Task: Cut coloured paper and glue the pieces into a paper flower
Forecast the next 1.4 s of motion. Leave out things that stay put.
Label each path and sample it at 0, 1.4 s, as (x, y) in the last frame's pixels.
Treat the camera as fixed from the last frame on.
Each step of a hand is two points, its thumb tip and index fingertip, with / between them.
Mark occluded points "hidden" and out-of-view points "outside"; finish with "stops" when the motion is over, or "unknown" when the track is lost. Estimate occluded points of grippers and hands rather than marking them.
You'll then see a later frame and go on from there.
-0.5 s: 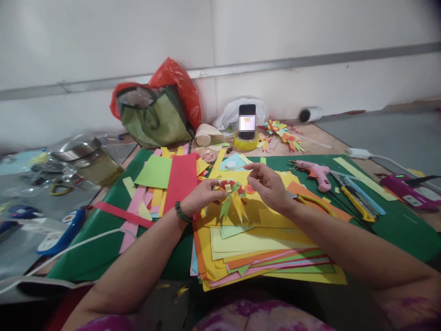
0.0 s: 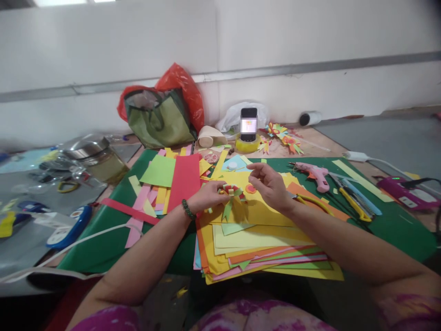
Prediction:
left hand: (230, 198)/(229, 196) (187, 158)/(187, 154)
right hand: (249, 177)/(247, 169) (259, 164)/(257, 167)

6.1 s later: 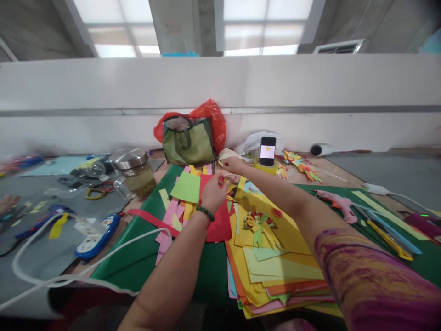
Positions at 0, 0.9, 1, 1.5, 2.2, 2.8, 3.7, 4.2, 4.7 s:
small pale yellow paper piece: hidden (266, 198) (268, 201) (274, 207) (276, 208) (277, 211) (276, 210) (262, 196) (265, 199)
left hand: (227, 181)/(221, 177) (271, 200)/(263, 203) (271, 200)/(263, 203) (278, 206)/(271, 208) (279, 206)/(271, 209) (279, 211)/(272, 209) (283, 211)/(270, 214) (267, 196)/(257, 197) (270, 201)/(262, 202)
right hand: (220, 168)/(221, 168) (264, 206)/(266, 207) (267, 205)/(269, 208) (289, 204)/(283, 207) (276, 205)/(277, 210) (282, 214)/(276, 210) (280, 210)/(280, 211) (303, 199)/(299, 198) (289, 208)/(284, 200)

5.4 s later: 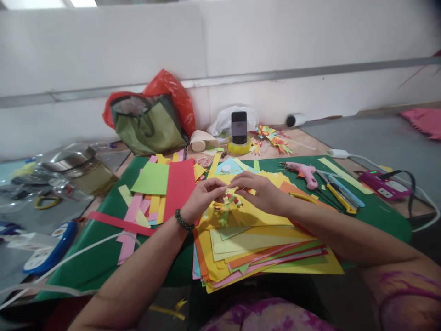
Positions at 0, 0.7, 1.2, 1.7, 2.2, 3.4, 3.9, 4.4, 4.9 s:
small pale yellow paper piece: (228, 188) (233, 192) (232, 192) (231, 192) (231, 191) (231, 190) (232, 189) (231, 189) (237, 195)
left hand: (231, 188)/(226, 190) (235, 191)/(229, 195) (235, 191)/(229, 195) (234, 191)/(230, 193) (233, 192)/(230, 193) (235, 195)/(232, 188) (234, 192)/(231, 190) (233, 191)/(227, 193) (239, 199)/(236, 199)
right hand: (239, 189)/(228, 190) (233, 195)/(232, 192) (234, 193)/(234, 194) (232, 193)/(236, 191) (233, 192)/(235, 192) (234, 191)/(237, 192) (234, 191)/(237, 192) (233, 189)/(236, 183) (235, 189)/(238, 193)

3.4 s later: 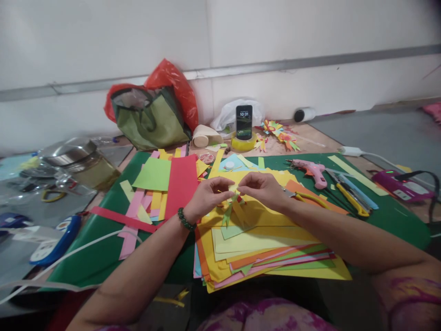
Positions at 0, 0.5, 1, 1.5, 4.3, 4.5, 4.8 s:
pink hot glue gun: (314, 170) (314, 170) (314, 170) (314, 170) (296, 221) stops
small pale yellow paper piece: (234, 188) (235, 188) (234, 188) (240, 194) (257, 213) stops
left hand: (238, 194)/(235, 186) (237, 191)/(234, 188) (236, 189)/(229, 191) (242, 199)/(239, 197) (251, 207)/(247, 213) stops
right hand: (237, 189)/(240, 191) (237, 189)/(240, 190) (236, 188)/(239, 181) (239, 188)/(241, 191) (287, 234)/(305, 246) unknown

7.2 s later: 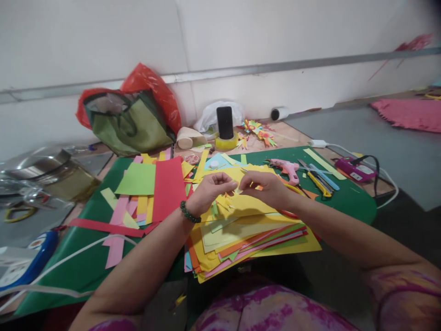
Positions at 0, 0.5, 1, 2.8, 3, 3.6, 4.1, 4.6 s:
pink hot glue gun: (287, 168) (287, 168) (287, 168) (331, 143) (337, 143) (235, 184) (227, 195) (225, 194)
left hand: (241, 184)/(232, 187) (241, 186)/(240, 188) (242, 192)/(242, 189) (203, 203)/(208, 205) (203, 203)/(209, 205) (201, 201)/(207, 201) (200, 207)/(209, 208) (201, 208)/(209, 209)
right hand: (238, 191)/(241, 191) (238, 187)/(243, 188) (237, 188)/(246, 188) (309, 166)/(320, 168) (300, 175)/(304, 162) (240, 202)/(242, 197) (232, 203)/(242, 207) (231, 204)/(240, 207)

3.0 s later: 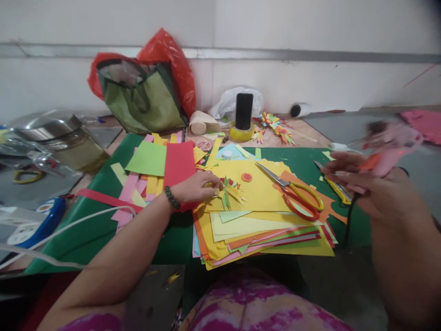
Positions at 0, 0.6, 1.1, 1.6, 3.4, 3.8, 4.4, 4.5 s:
pink hot glue gun: (393, 144) (262, 174) (247, 185) (246, 185) hidden hidden (312, 162) (312, 162)
left hand: (216, 191)/(221, 194) (214, 189)/(219, 190) (213, 194)/(220, 197) (213, 195)/(221, 198) (213, 196)/(219, 198) (212, 185)/(216, 185) (228, 177)/(225, 180) (229, 177)/(227, 181)
right hand: (332, 176)/(336, 162) (261, 195)/(259, 191) (248, 195)/(256, 201) (247, 196)/(253, 201) unknown

